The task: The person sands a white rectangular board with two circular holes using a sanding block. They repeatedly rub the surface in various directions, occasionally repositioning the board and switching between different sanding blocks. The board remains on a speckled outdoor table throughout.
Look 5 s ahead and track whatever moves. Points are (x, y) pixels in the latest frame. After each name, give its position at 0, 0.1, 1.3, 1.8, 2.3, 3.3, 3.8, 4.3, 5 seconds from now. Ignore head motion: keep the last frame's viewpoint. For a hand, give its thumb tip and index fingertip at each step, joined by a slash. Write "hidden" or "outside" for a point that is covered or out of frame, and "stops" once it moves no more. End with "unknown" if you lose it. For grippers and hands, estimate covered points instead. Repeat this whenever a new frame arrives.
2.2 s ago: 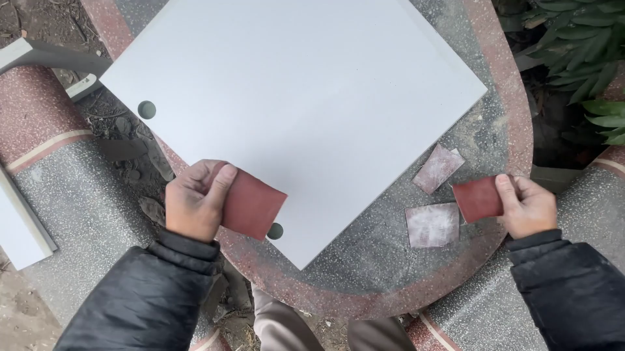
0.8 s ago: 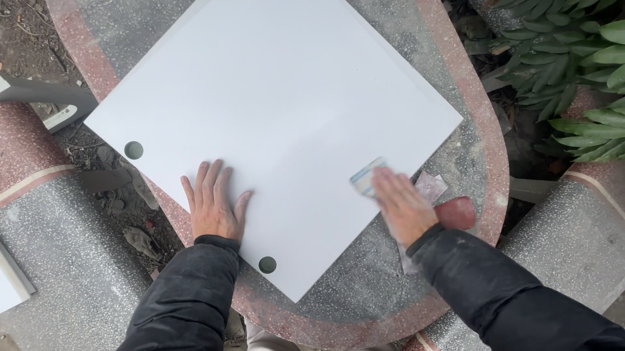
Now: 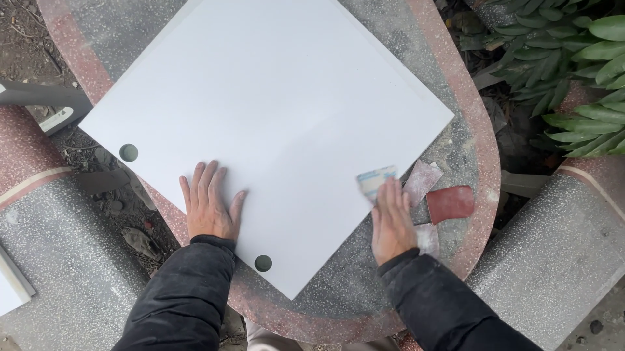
white board with two holes: (270, 121) (270, 121) (275, 129) (279, 126) (264, 108) stops
red sandpaper with blue-printed backing: (379, 187) (347, 223) (380, 221) (348, 216) (320, 221) (309, 236) (393, 160) (409, 140) (408, 106)
left hand: (246, 190)/(224, 169) (246, 191)/(226, 171) (154, 106)/(115, 88) (122, 88)/(93, 84) (281, 177)/(279, 146) (275, 178)/(272, 150) (276, 178)/(273, 150) (276, 179)/(273, 151) (283, 177)/(275, 150)
right hand: (369, 217)/(374, 192) (357, 242)/(353, 220) (399, 229)/(394, 224) (362, 221)/(368, 210) (298, 244)/(304, 224) (287, 255)/(298, 234) (367, 173)/(388, 156) (390, 143)/(411, 132) (389, 112)/(410, 98)

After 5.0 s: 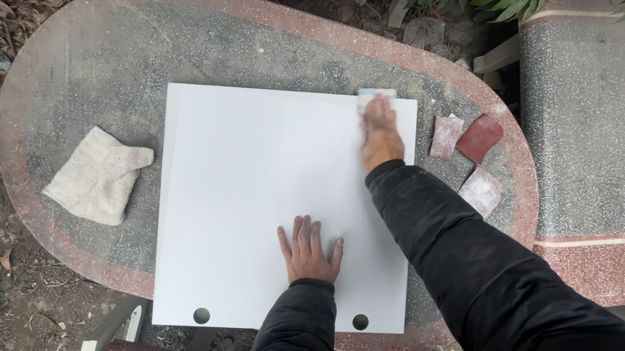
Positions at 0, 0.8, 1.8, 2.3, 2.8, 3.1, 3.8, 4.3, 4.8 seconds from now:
red sandpaper with blue-printed backing: (377, 105) (358, 91) (383, 132) (362, 264) (378, 310) (388, 316) (305, 304) (331, 288) (255, 327)
left hand: (340, 238)/(317, 224) (342, 236)/(318, 223) (343, 242)/(312, 220) (332, 239)/(308, 223) (337, 311)/(318, 298) (384, 320)/(377, 294) (315, 300)/(302, 281) (326, 286)/(303, 279) (278, 321)/(256, 325)
right hand: (368, 122)/(373, 98) (353, 103)/(355, 83) (381, 154)/(384, 131) (403, 267)/(358, 267) (398, 304)/(376, 312) (391, 297)/(373, 293) (396, 224)/(383, 205) (397, 227)/(385, 208) (400, 230)/(385, 213)

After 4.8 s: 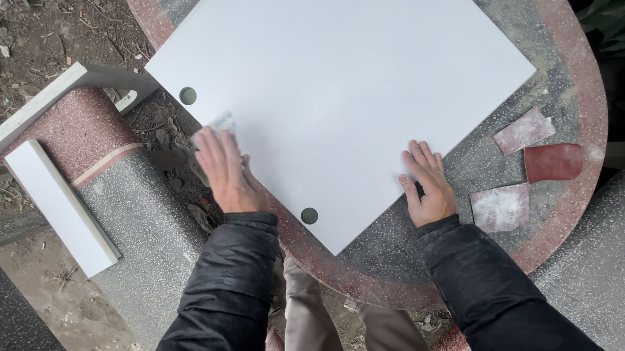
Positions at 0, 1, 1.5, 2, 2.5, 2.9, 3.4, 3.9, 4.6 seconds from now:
red sandpaper with blue-printed backing: (219, 137) (320, 215) (432, 175) (360, 222) (326, 236) (324, 234) (339, 246) (329, 232) (332, 236)
left hand: (239, 154)/(222, 132) (307, 208)/(304, 210) (289, 198)/(285, 193) (285, 165)/(270, 136) (287, 164)/(272, 134) stops
right hand: (402, 177)/(403, 153) (389, 197)/(382, 170) (434, 182)/(448, 170) (366, 233)/(345, 217) (327, 245)/(311, 237) (323, 243)/(306, 235) (339, 261)/(322, 248) (330, 243)/(313, 233) (344, 243)/(316, 234)

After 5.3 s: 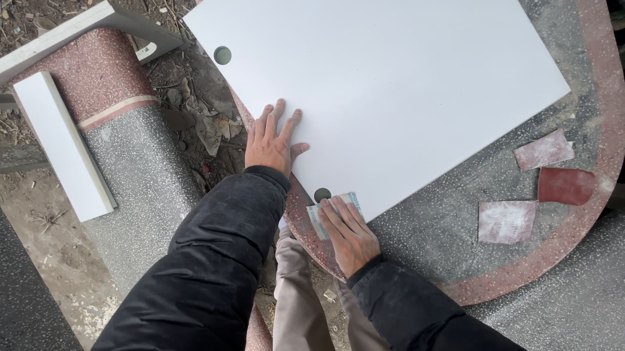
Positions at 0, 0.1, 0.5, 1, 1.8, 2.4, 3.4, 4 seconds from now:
red sandpaper with blue-printed backing: (335, 215) (336, 215) (376, 188) (426, 166) (449, 135) (424, 61) (438, 139) (402, 102)
left hand: (309, 145)/(299, 111) (308, 145)/(299, 111) (309, 146)/(300, 113) (303, 152)/(305, 104) (310, 158)/(318, 101) (215, 50)/(181, 21) (230, 54)/(217, 38) (230, 60)/(234, 18)
right hand: (349, 230)/(324, 213) (345, 227)/(320, 210) (373, 205)/(357, 178) (418, 180)/(409, 156) (439, 153)/(425, 129) (399, 76)/(410, 45) (412, 144)/(434, 127) (385, 116)/(393, 90)

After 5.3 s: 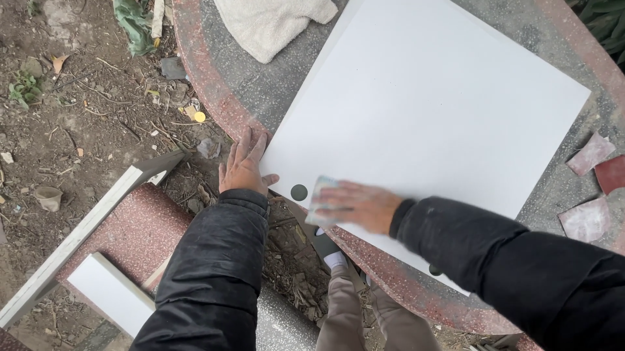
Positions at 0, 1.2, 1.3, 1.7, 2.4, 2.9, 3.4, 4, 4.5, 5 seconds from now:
red sandpaper with blue-printed backing: (327, 203) (367, 116) (431, 64) (384, 72) (345, 165) (297, 169) (317, 187) (302, 181) (290, 151) (300, 178)
left hand: (277, 178)/(265, 136) (280, 179)/(267, 136) (276, 179)/(266, 132) (279, 176)/(247, 131) (346, 182)/(358, 162) (304, 191)/(314, 162) (318, 196)/(320, 170) (310, 199)/(318, 176) (293, 169)/(299, 146) (305, 198)/(314, 177)
right hand: (346, 214)/(312, 213) (381, 138)/(360, 123) (421, 89)/(420, 58) (371, 92)/(372, 66) (381, 175)/(405, 135) (375, 176)/(401, 134) (376, 177)/(402, 135) (376, 176)/(401, 134) (380, 169)/(407, 131) (377, 172)/(407, 132)

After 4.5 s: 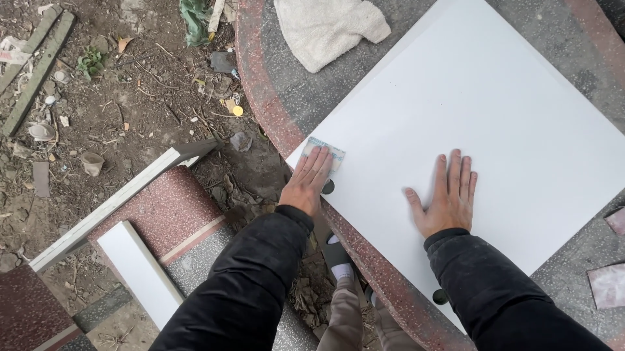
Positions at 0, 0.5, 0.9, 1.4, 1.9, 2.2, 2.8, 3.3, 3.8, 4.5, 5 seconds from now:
red sandpaper with blue-printed backing: (321, 159) (327, 186) (321, 174) (321, 166) (385, 248) (322, 176) (357, 214) (286, 157) (348, 215) (285, 178) (360, 230)
left hand: (321, 176)/(331, 155) (329, 206)/(341, 188) (324, 194)/(341, 171) (316, 183)/(326, 164) (382, 257)/(403, 246) (320, 197)/(342, 176) (350, 230)/(375, 218) (288, 178)/(300, 150) (354, 232)/(369, 216) (290, 194)/(303, 170) (374, 250)/(388, 233)

